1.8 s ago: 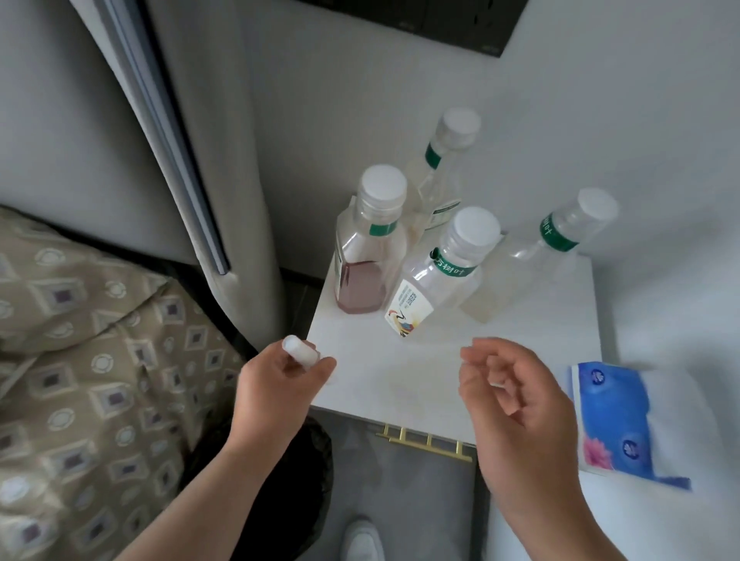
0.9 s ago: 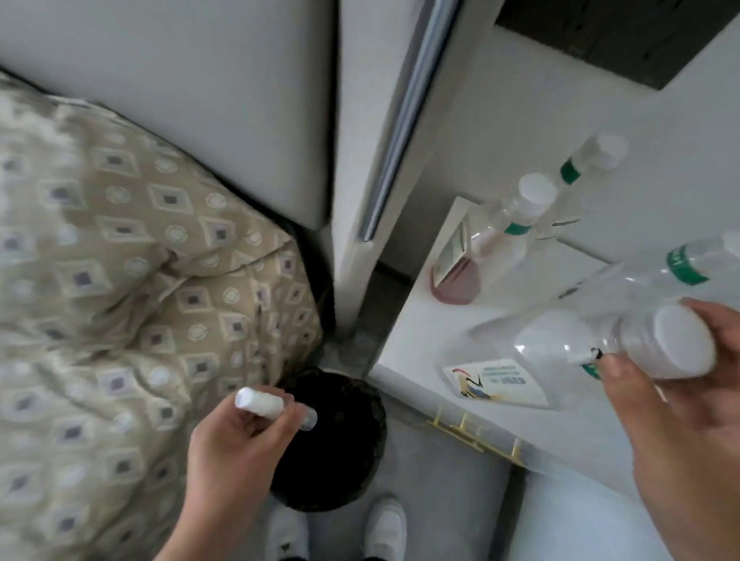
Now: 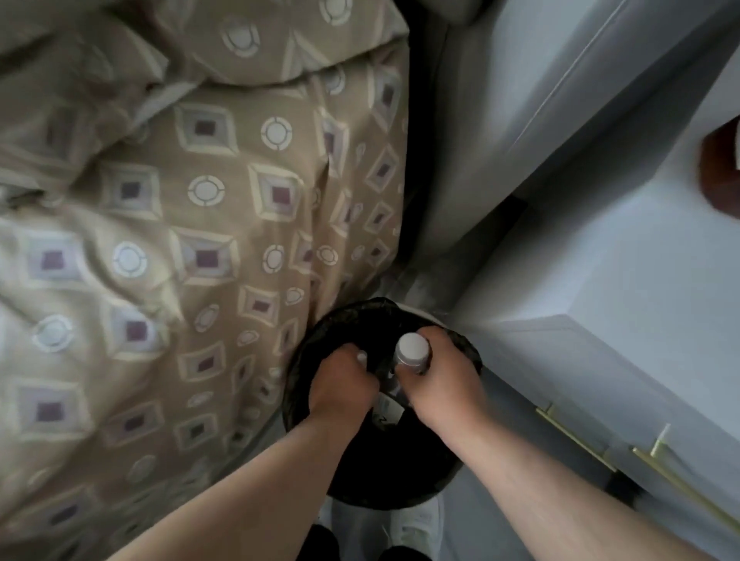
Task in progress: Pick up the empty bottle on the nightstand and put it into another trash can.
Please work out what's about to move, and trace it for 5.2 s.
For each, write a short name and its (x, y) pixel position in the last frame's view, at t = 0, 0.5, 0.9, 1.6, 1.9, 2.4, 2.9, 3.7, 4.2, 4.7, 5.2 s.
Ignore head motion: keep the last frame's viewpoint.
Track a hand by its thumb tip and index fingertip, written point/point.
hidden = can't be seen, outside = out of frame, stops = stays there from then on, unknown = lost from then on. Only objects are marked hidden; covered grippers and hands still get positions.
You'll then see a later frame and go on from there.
clear bottle with yellow picture label: (398, 382) (379, 378) (382, 376) (390, 377) stops
clear bottle with reddish liquid: (721, 168) (721, 168) (721, 168) (721, 168) (721, 168) (702, 137) (669, 153) (330, 335) (350, 349) (372, 344) (345, 357)
empty clear bottle with green neck band: hidden hidden hidden hidden hidden hidden hidden (666, 387) (424, 388) (412, 393) (414, 405)
left hand: (363, 367)/(363, 363) (353, 355)/(343, 347) (362, 384)/(374, 383) unknown
right hand: (398, 358)/(407, 337) (378, 367)/(387, 349) (381, 359)/(396, 334) unknown

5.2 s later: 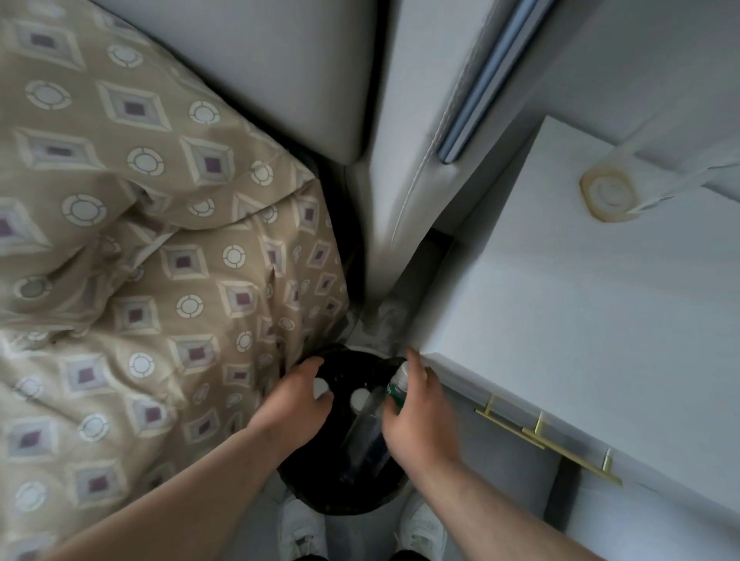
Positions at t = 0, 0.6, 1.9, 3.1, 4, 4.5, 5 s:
empty clear bottle with green neck band: (376, 428) (397, 436) stops
clear bottle with brownish residue: (659, 160) (659, 160) (666, 140) (351, 398) outside stops
round trash can with black liner: (350, 434) (350, 434) (350, 434) (350, 432) (354, 432) (372, 560) hidden
left hand: (329, 387)/(319, 351) (388, 354)/(381, 323) (633, 277)/(589, 234) (328, 488)/(283, 421) (294, 409)/(295, 405) outside unknown
right hand: (385, 395)/(408, 344) (427, 398)/(421, 386) outside (344, 376)/(356, 369) (418, 398)/(399, 410) (532, 506)/(503, 526) unknown

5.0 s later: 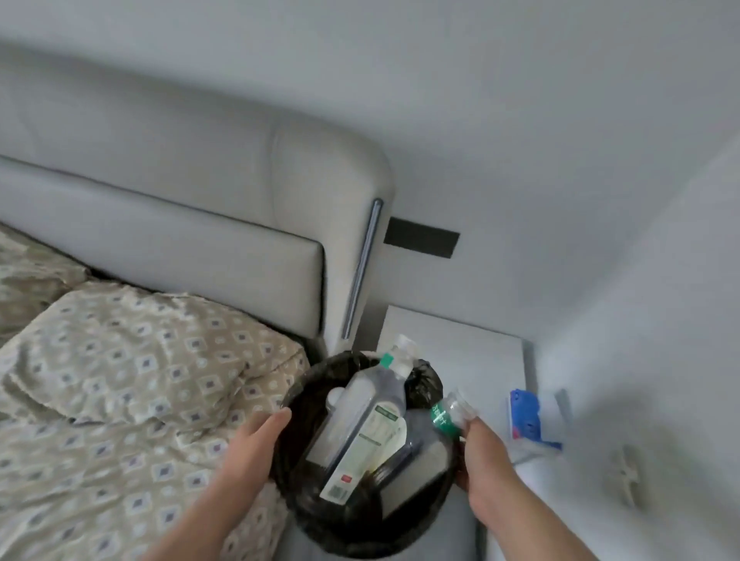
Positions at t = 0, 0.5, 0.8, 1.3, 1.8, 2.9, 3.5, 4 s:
round trash can with black liner: (364, 455) outside outside hidden hidden hidden hidden hidden
left hand: (289, 407)/(295, 423) (402, 460)/(406, 512) outside unknown
right hand: (452, 406)/(432, 421) outside unknown

